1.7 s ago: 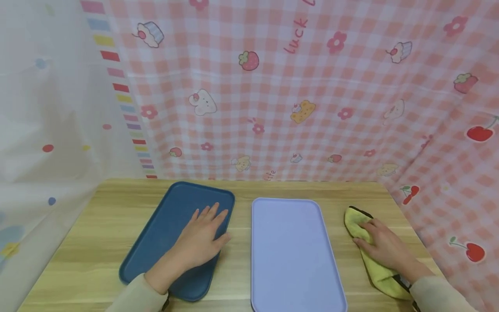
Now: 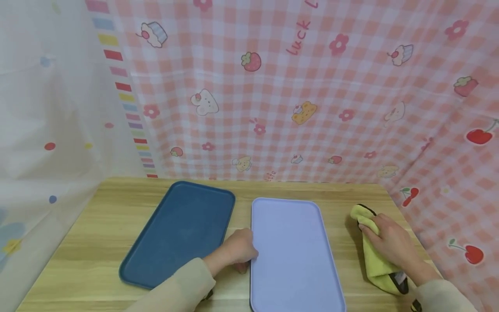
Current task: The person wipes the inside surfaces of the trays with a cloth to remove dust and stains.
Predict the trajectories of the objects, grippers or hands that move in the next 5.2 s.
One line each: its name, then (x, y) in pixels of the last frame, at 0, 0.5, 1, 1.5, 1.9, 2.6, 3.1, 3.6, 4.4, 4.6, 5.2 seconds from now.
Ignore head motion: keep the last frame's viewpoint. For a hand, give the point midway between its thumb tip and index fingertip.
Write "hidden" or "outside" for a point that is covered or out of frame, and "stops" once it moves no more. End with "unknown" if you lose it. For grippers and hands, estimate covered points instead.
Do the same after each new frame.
lavender plastic tray: (292, 253) (292, 250) (293, 248) (299, 240) (304, 238) (307, 237) (306, 235) (305, 234) stops
yellow cloth with black trim: (380, 250) (381, 247) (375, 243) (367, 236) (351, 221) (336, 217) (333, 213) (328, 209) (302, 206) (298, 206) (292, 212)
left hand: (250, 248) (259, 239) (261, 242) (264, 234) (268, 233) (271, 233) (271, 233) (270, 232) stops
right hand: (358, 224) (360, 223) (355, 218) (356, 212) (344, 202) (320, 192) (317, 187) (308, 187) (279, 186) (274, 184) (266, 193)

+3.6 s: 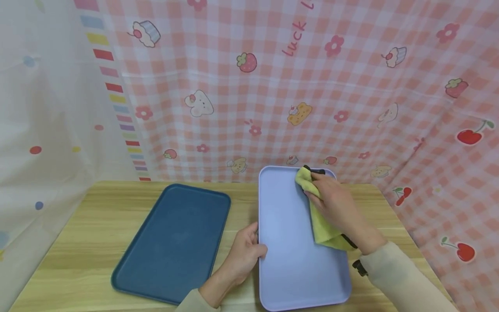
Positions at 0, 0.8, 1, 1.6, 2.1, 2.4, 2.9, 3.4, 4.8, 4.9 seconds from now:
lavender plastic tray: (302, 236) (300, 235) (300, 234) (299, 235) (296, 232) (296, 232) (295, 231) (293, 227) stops
yellow cloth with black trim: (324, 211) (299, 208) (295, 207) (289, 214) (288, 223) (298, 222) (314, 223) (321, 224) (290, 230) (289, 231)
left hand: (267, 235) (265, 234) (265, 234) (265, 232) (263, 229) (263, 229) (263, 230) (262, 229) stops
right hand: (304, 188) (275, 188) (270, 186) (262, 195) (262, 206) (274, 201) (293, 199) (303, 197) (268, 206) (266, 208)

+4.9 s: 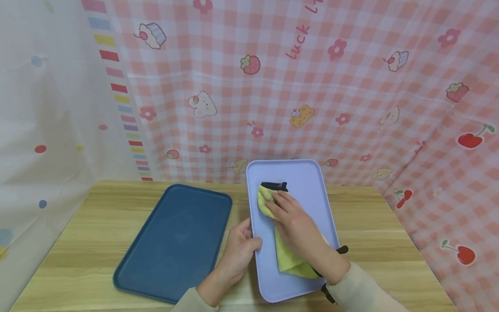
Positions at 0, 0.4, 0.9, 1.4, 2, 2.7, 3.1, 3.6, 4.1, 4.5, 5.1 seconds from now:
yellow cloth with black trim: (290, 232) (286, 237) (291, 241) (313, 240) (322, 239) (310, 247) (299, 247) (290, 249) (294, 251) (308, 251) (323, 252)
right hand: (268, 209) (262, 218) (271, 224) (295, 219) (307, 213) (295, 222) (280, 226) (266, 236) (277, 240) (293, 234) (309, 232)

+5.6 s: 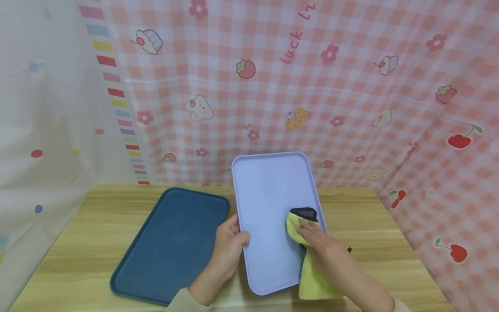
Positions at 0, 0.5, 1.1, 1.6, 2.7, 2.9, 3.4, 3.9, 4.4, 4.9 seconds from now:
yellow cloth with black trim: (315, 256) (295, 260) (290, 264) (312, 262) (326, 268) (323, 270) (298, 278) (284, 279) (288, 270) (289, 261)
right hand: (300, 235) (277, 244) (272, 256) (296, 251) (310, 258) (307, 264) (287, 277) (265, 294) (273, 259) (269, 241)

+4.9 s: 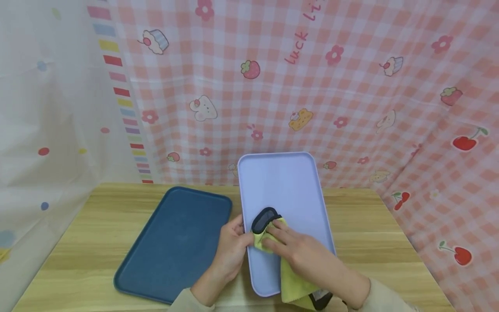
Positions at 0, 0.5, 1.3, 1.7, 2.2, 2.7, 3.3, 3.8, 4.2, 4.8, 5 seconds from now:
yellow cloth with black trim: (292, 261) (285, 241) (279, 211) (290, 206) (300, 205) (297, 214) (298, 238) (299, 251) (300, 260) (302, 270) (304, 275)
right hand: (272, 241) (264, 219) (264, 189) (274, 180) (283, 179) (280, 192) (279, 215) (283, 234) (283, 247) (285, 261) (286, 270)

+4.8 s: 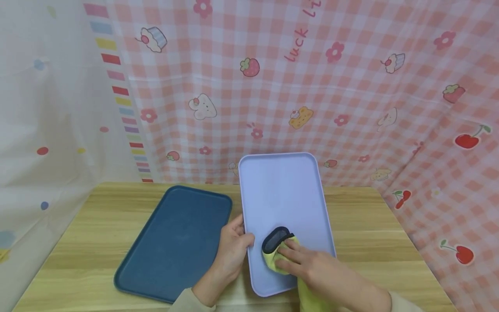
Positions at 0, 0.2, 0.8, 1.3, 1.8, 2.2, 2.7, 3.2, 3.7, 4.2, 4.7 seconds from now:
yellow cloth with black trim: (302, 270) (304, 274) (303, 262) (307, 233) (316, 210) (322, 211) (325, 228) (328, 245) (333, 259) (339, 271) (348, 278)
right hand: (285, 261) (286, 269) (286, 249) (288, 209) (300, 183) (307, 182) (310, 200) (310, 218) (312, 239) (316, 252) (327, 259)

